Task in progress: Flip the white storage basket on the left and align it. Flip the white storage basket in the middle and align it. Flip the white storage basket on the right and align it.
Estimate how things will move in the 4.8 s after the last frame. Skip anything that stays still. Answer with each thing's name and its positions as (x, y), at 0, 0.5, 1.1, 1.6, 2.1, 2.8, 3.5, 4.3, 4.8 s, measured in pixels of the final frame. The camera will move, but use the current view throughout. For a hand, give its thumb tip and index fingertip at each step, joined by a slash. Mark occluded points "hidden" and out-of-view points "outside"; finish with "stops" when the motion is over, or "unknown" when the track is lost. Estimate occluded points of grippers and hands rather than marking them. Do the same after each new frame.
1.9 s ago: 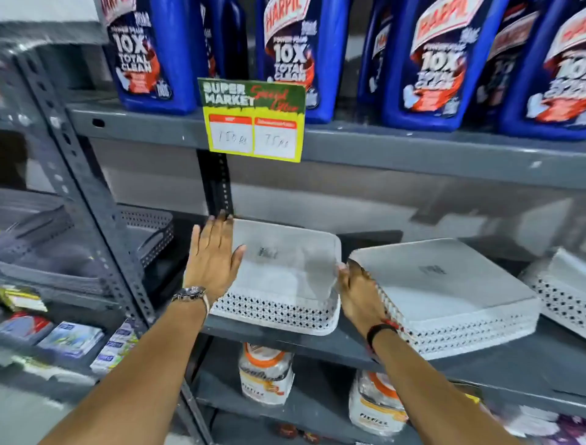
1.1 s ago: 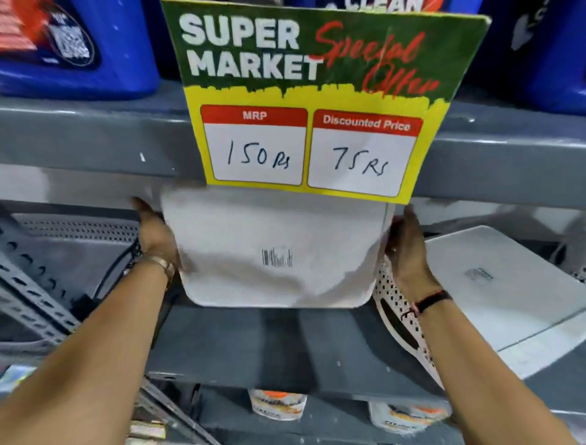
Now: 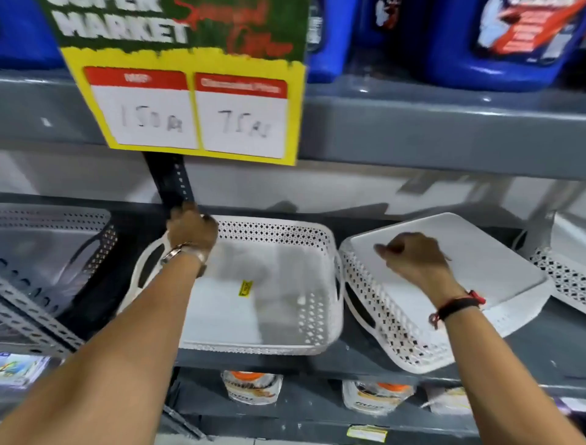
white perforated storage basket: (243, 286) (263, 287) stops
white perforated storage basket: (444, 286) (436, 287) (484, 239) (442, 284) (433, 300) (398, 294) stops
white perforated storage basket: (563, 261) (563, 261) (563, 261) (563, 261) (563, 261) outside outside outside outside
left hand: (213, 215)/(203, 210) (370, 250)/(355, 251) (365, 189)/(372, 199) (357, 265)/(368, 265) (353, 289)/(342, 285) (579, 244)/(546, 221) (568, 230)/(547, 235) (557, 272)/(583, 280) (570, 290)/outside
right hand: (385, 241)/(397, 262) (504, 249)/(497, 253) outside (562, 298)/(549, 287) (566, 320)/(551, 309) outside outside outside outside

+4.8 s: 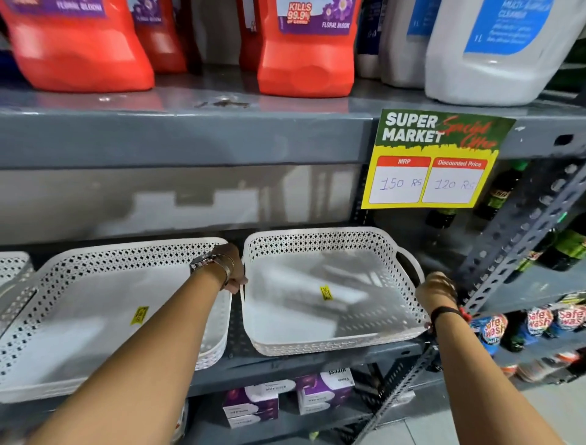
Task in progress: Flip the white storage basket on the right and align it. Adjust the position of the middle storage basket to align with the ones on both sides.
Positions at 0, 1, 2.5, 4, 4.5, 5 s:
white perforated storage basket: (114, 317) (150, 312) (157, 307) (154, 315) stops
white perforated storage basket: (330, 290) (299, 293) stops
left hand: (245, 279)/(238, 281) (10, 293)/(2, 300) (14, 305)/(27, 270) (5, 314)/(19, 278) (1, 316)/(16, 279) outside/(14, 280)
right hand: (429, 293)/(429, 292) (231, 279)/(239, 255) (239, 284)/(239, 253) (236, 289)/(235, 263) (233, 286)/(233, 262) (231, 286)/(233, 260)

